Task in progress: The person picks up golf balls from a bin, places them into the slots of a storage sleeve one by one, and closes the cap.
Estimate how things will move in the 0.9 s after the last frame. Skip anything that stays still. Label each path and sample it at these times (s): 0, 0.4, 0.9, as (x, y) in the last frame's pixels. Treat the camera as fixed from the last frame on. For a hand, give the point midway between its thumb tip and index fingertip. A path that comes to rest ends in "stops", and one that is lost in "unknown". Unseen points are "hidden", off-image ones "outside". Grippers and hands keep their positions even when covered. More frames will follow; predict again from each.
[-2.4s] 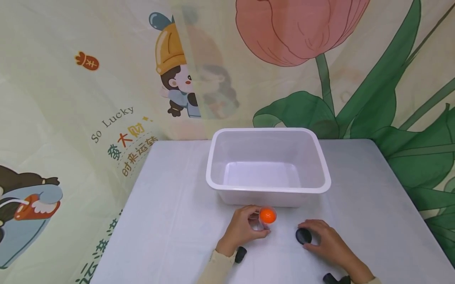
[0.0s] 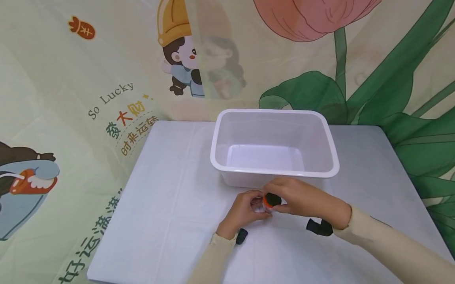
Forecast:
black round cap: (273, 199) (272, 201) (277, 188)
left hand: (269, 208) (269, 207) (269, 193)
right hand: (267, 205) (265, 205) (282, 188)

